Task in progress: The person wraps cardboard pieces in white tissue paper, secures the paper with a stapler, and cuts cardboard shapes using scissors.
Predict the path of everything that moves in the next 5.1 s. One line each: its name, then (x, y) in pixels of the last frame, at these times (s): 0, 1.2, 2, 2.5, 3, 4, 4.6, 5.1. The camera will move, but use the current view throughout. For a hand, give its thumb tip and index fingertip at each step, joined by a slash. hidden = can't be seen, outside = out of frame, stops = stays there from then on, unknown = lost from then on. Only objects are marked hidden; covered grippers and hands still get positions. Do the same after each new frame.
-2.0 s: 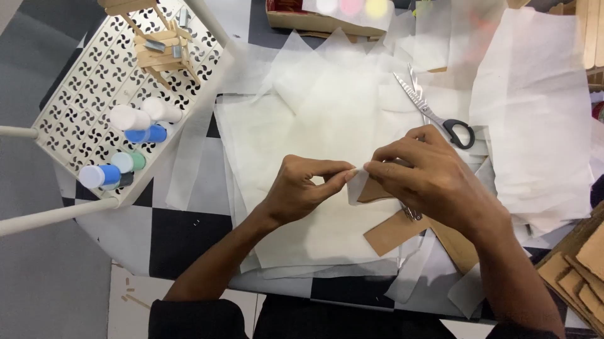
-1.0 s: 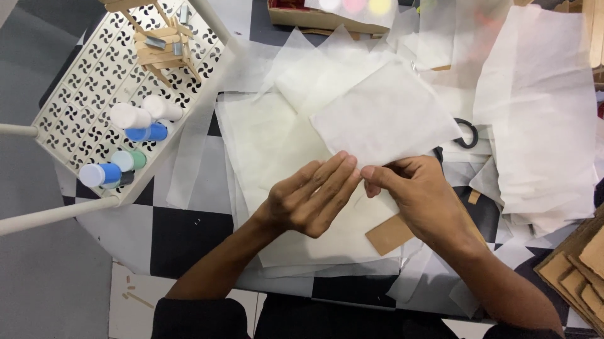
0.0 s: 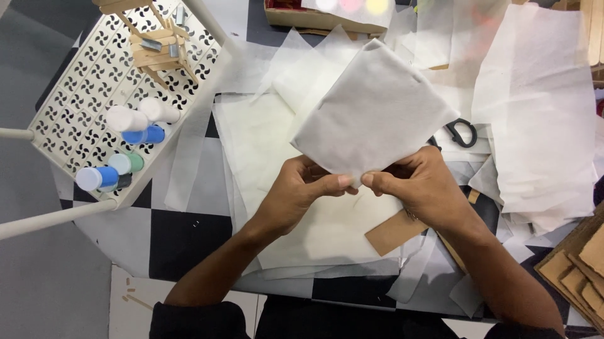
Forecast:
tissue-wrapped cardboard rectangle: (374, 113) (315, 114) (315, 113) (315, 114) (318, 117) (323, 120) stops
metal stapler with orange tip: hidden (403, 182) (424, 171) (429, 171) (411, 178) (415, 185) (386, 191) (388, 189)
left hand: (352, 181)/(351, 167) (335, 163)/(340, 173) (335, 160)/(338, 162) (335, 160)/(338, 163) (337, 160)/(339, 163) (343, 164)/(345, 167) (360, 168)/(339, 149) (356, 168)/(335, 151)
right hand: (358, 180)/(357, 177) (388, 195)/(422, 176) (409, 172)/(435, 189) (419, 163)/(423, 176) (395, 187)/(427, 178) (398, 174)/(396, 155) (363, 172)/(358, 185) (368, 169)/(357, 183)

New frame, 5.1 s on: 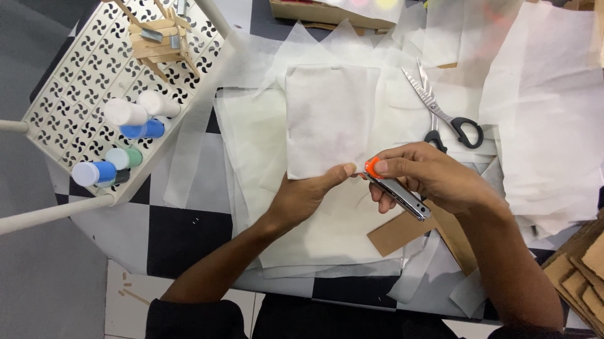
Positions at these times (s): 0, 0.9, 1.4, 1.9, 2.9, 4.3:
tissue-wrapped cardboard rectangle: (328, 121) (317, 117) (315, 119) (316, 119) (327, 125) (338, 133)
metal stapler with orange tip: (397, 190) (397, 165) (389, 180) (387, 178) (387, 187) (392, 198)
left hand: (361, 167)/(339, 149) (344, 161)/(346, 166) (355, 161)/(331, 141) (354, 158)/(333, 135) (361, 169)/(337, 141) (354, 169)/(362, 175)
right hand: (373, 168)/(361, 182) (372, 163)/(389, 181) (371, 158)/(360, 169) (366, 155)/(357, 162) (361, 162)/(357, 172) (363, 185)/(369, 197)

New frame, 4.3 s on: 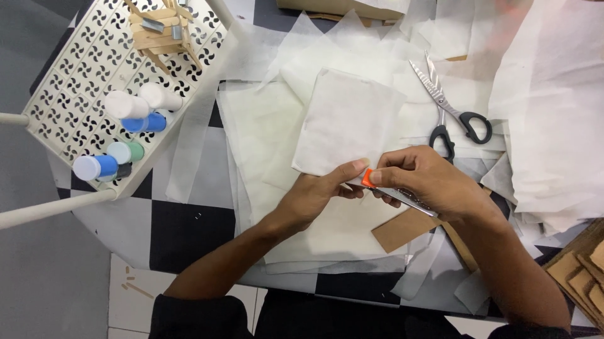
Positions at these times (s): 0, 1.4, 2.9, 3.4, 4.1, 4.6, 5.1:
tissue-wrapped cardboard rectangle: (345, 126) (337, 105) (363, 109) (365, 109) (346, 110) (344, 109) (348, 113)
metal stapler with orange tip: (400, 194) (400, 168) hidden hidden (399, 168) (437, 184) (413, 181)
left hand: (362, 164)/(370, 170) (351, 155)/(345, 131) (368, 163)/(355, 140) (368, 166)/(354, 138) (354, 153)/(343, 138) (353, 151)/(343, 131) (355, 152)/(346, 138)
right hand: (370, 180)/(376, 192) (391, 151)/(397, 146) (369, 156)/(372, 157) (367, 155)/(366, 149) (380, 184)/(409, 158) (416, 181)/(442, 203) (392, 163)/(395, 179)

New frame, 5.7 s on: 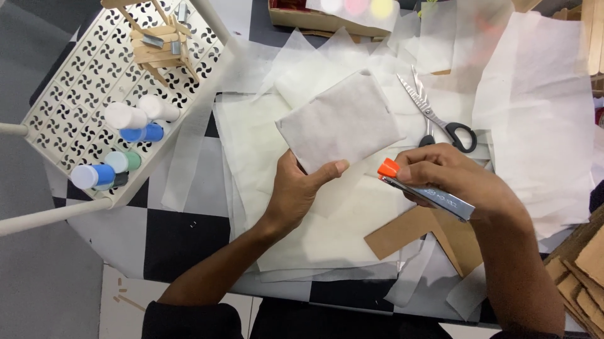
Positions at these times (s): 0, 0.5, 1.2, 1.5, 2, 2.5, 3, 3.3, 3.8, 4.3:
tissue-wrapped cardboard rectangle: (340, 124) (339, 123) (334, 121) (334, 121) (340, 130) (341, 133) (341, 140) stops
metal stapler with orange tip: (427, 191) (430, 174) (429, 183) (437, 194) (381, 191) (383, 189) stops
left hand: (346, 162)/(338, 144) (345, 161)/(339, 146) (342, 159)/(332, 140) (342, 158)/(334, 140) (356, 164)/(339, 151) (355, 167)/(340, 155) (355, 169)/(343, 158) (355, 171)/(345, 160) (354, 171)/(345, 161) (352, 172)/(341, 158)
right hand: (397, 175)/(416, 192) (408, 147)/(420, 185) (402, 163)/(433, 174) (400, 169)/(427, 194) (373, 166)/(376, 184) (368, 165)/(382, 185) (361, 156)/(377, 185) (362, 160)/(382, 186) (360, 161)/(376, 184) (361, 161)/(376, 187)

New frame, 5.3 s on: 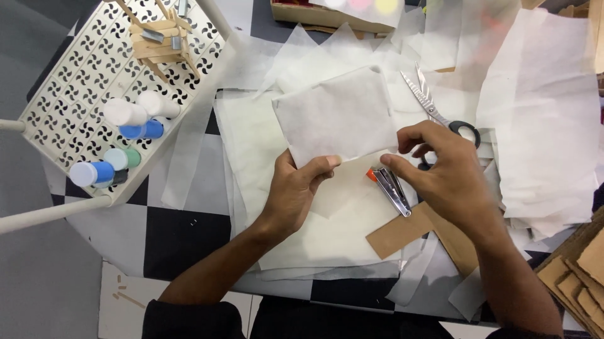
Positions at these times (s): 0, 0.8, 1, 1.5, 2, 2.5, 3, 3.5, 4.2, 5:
tissue-wrapped cardboard rectangle: (335, 118) (326, 113) (315, 115) (341, 131) (321, 123) (327, 125) (327, 129) (331, 135) (327, 125) (323, 128)
left hand: (337, 159)/(326, 156) (335, 157)/(330, 143) (338, 154)/(330, 138) (353, 166)/(342, 141) (338, 154)/(332, 126) (342, 158)/(342, 138) (340, 162)/(338, 139) (341, 161)/(343, 140) (345, 154)/(346, 130) (346, 158)/(352, 145)
right hand: (384, 159)/(397, 149) (372, 155)/(375, 157) (371, 156)/(371, 150) (359, 168)/(365, 161) (379, 159)/(378, 126) (384, 160)/(381, 141) (386, 151)/(385, 137) (377, 161)/(374, 148) (376, 159)/(387, 120) (372, 165)/(382, 130)

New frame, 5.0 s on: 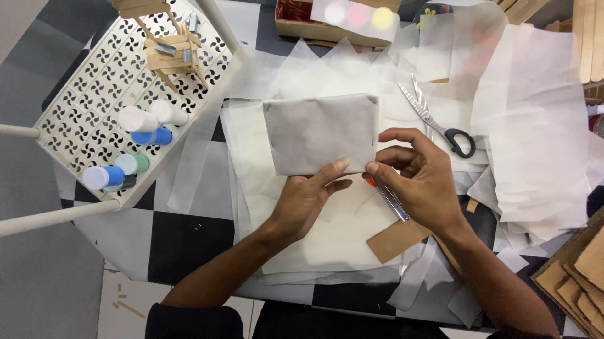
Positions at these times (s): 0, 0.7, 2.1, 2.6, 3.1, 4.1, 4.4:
tissue-wrapped cardboard rectangle: (322, 135) (311, 133) (325, 150) (328, 155) (327, 156) (330, 155) (324, 148)
metal stapler with orange tip: (390, 198) (390, 198) (397, 188) (397, 188) (397, 189) (399, 193) (402, 187)
left hand: (344, 162)/(350, 151) (339, 165)/(341, 154) (350, 178)/(348, 167) (350, 177)/(349, 173) (350, 177)/(349, 172) (349, 180)/(340, 179) (345, 178)/(338, 177)
right hand: (368, 169)/(378, 136) (380, 168)/(401, 167) (370, 162)/(379, 198) (364, 163)/(381, 196) (369, 167)/(383, 191) (371, 172)/(386, 192) (375, 162)/(380, 186)

